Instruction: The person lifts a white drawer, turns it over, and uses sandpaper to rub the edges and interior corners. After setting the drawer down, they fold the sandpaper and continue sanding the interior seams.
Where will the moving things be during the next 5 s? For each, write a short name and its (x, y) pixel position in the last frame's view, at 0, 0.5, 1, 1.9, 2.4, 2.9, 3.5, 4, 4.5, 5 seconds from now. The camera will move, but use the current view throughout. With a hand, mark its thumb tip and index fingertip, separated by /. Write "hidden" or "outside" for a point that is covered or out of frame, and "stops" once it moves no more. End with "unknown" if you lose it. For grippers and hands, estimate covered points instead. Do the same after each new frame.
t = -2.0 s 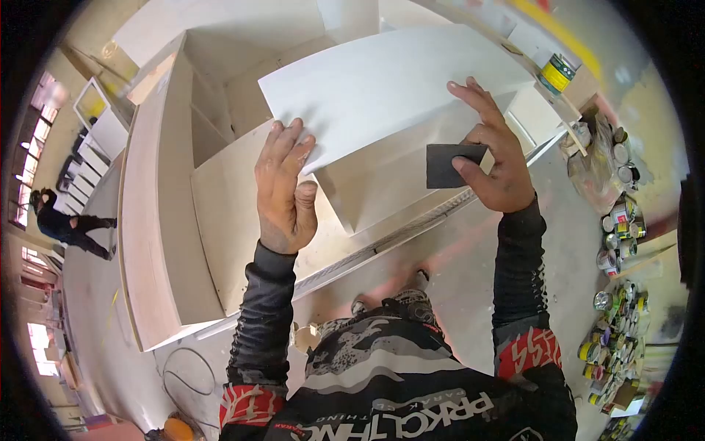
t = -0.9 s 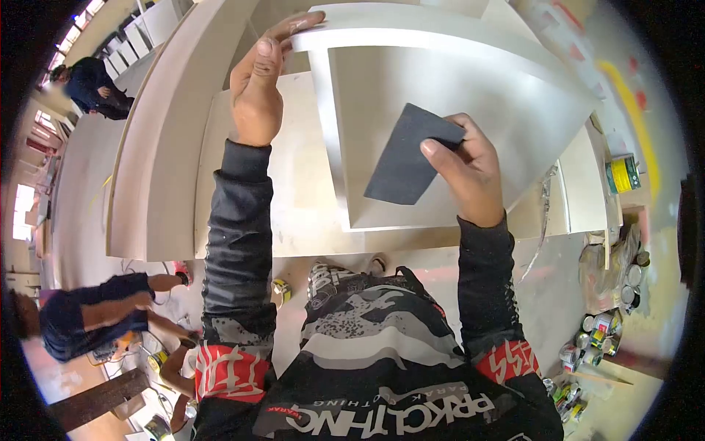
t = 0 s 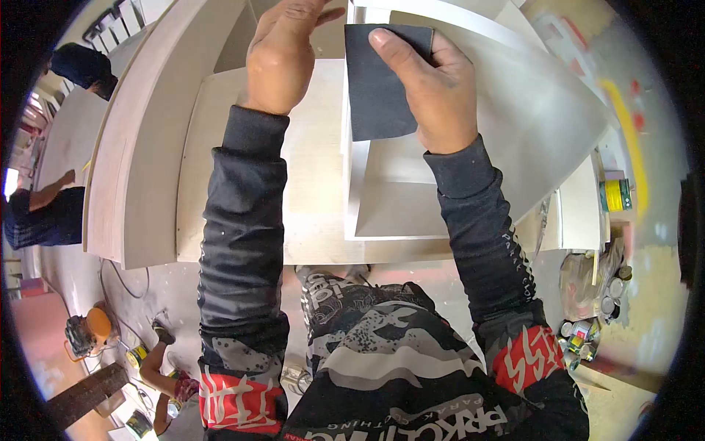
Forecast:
white wooden drawer: (468, 123) (471, 133) (473, 144) (461, 138) (458, 132) (466, 130) stops
dark gray sandpaper: (387, 82) (386, 74) (382, 95) (389, 101) (386, 59) (392, 73) (436, 103) (399, 27) (415, 48) (406, 35)
right hand: (378, 41)/(380, 35) (385, 38)/(383, 30) (373, 61)/(377, 58) (379, 56)/(380, 59) (380, 22)/(378, 20) (380, 28)/(378, 27) (444, 77)/(446, 73) (382, 20)/(389, 15) (403, 61)/(411, 26) (377, 41)/(386, 8)

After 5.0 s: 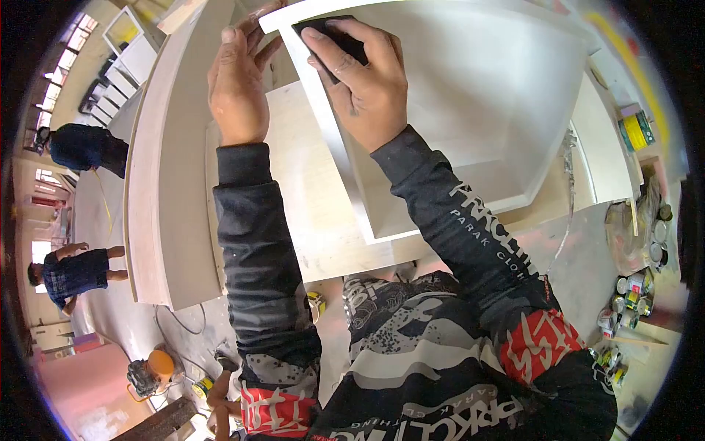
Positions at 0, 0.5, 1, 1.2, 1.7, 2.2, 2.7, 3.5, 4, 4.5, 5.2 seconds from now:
white wooden drawer: (435, 116) (439, 121) (435, 124) (435, 121) (432, 110) (430, 106) (421, 108) (423, 109) (422, 111) (427, 113) (429, 112)
dark gray sandpaper: (336, 44) (351, 44) (352, 54) (360, 62) (353, 47) (339, 64) (330, 72) (320, 74) (322, 75) (324, 68) (319, 73)
right hand: (318, 59)/(300, 32) (328, 58)/(320, 31) (329, 66)/(323, 35) (340, 83)/(326, 51) (327, 101)/(292, 79) (345, 99)/(304, 85) (356, 89)/(307, 76) (344, 90)/(303, 74) (356, 89)/(297, 74) (361, 87)/(302, 73) (353, 96)/(306, 81)

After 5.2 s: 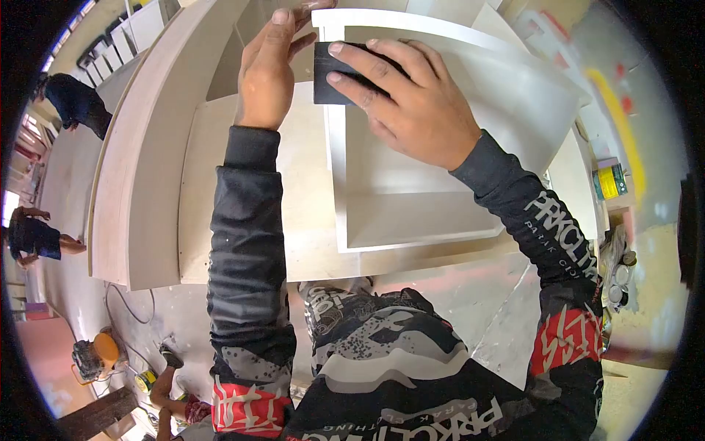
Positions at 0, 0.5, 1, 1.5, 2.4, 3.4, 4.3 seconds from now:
white wooden drawer: (443, 130) (442, 135) (439, 132) (436, 130) (427, 129) (377, 189) (371, 185)
dark gray sandpaper: (356, 74) (360, 68) (364, 63) (414, 125) (483, 246) (500, 212) (457, 210)
right hand: (378, 102)/(344, 77) (379, 98)/(346, 74) (387, 94)/(344, 69) (416, 166)/(416, 122) (494, 247)/(490, 239) (502, 211)/(491, 206) (477, 207)/(453, 206)

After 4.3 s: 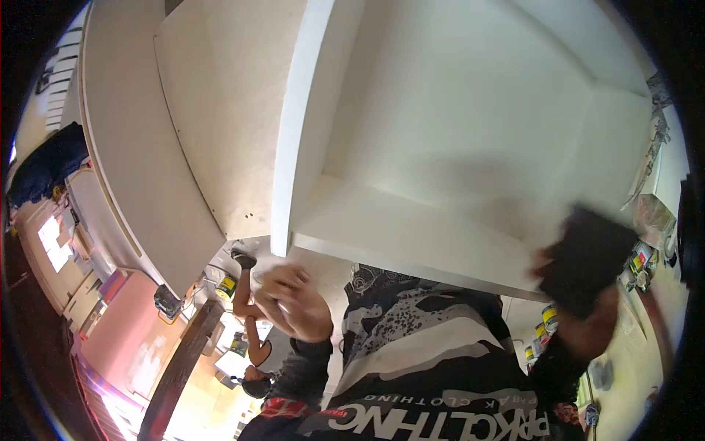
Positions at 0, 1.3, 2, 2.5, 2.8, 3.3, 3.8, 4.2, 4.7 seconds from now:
dark gray sandpaper: (587, 259) (301, 292) (315, 336) (372, 191) (345, 180) (338, 189) (343, 177) (345, 176) (339, 182)
left hand: (285, 301)/(290, 290) (288, 297)/(296, 285) (315, 335)/(314, 319) (203, 118)/(208, 107) (263, 41)/(241, 36) stops
right hand: (610, 289)/(583, 238) (370, 198)/(344, 182) (351, 340)/(323, 282) (388, 201)/(366, 182) (367, 187)/(358, 177) (356, 199)/(351, 188) (365, 192)/(352, 175) (363, 197)/(350, 184) (361, 195)/(346, 179)

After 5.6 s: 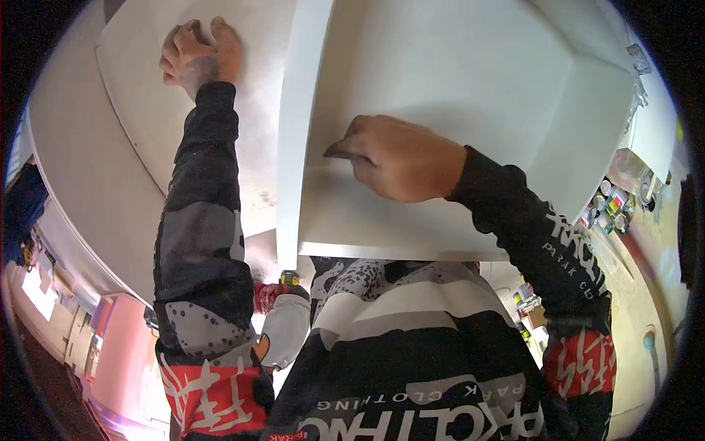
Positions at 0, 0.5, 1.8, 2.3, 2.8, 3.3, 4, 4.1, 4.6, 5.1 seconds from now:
dark gray sandpaper: (345, 154) (357, 160) (340, 198) (328, 164) (317, 182) (322, 172) (347, 169) (343, 167) (642, 231) (628, 217)
right hand: (360, 178)/(338, 164) (376, 183)/(346, 171) (371, 191)/(341, 185) (350, 178)/(357, 170) (349, 195)/(343, 185) (359, 187)/(345, 174) (373, 196)/(342, 182) (376, 178)/(349, 166) (655, 230)/(646, 182) (640, 221)/(637, 203)

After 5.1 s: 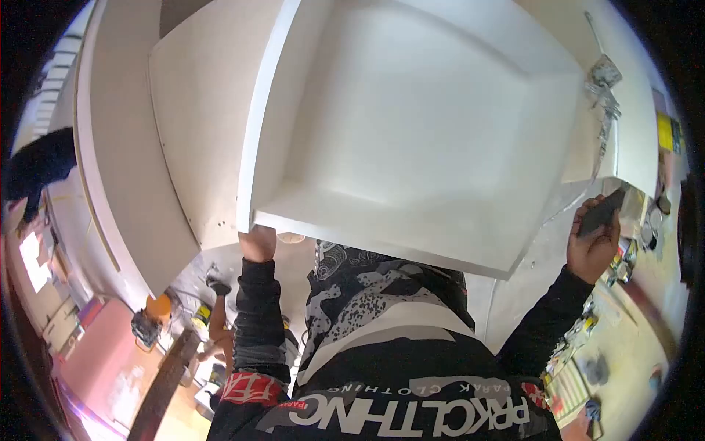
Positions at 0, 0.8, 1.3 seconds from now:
white wooden drawer: (410, 127) (386, 185) (376, 196)
left hand: (260, 209)/(254, 195) (289, 235)/(281, 212) (343, 214)/(312, 184)
right hand: (615, 214)/(608, 197) (564, 168)/(559, 162) (556, 173)/(553, 166)

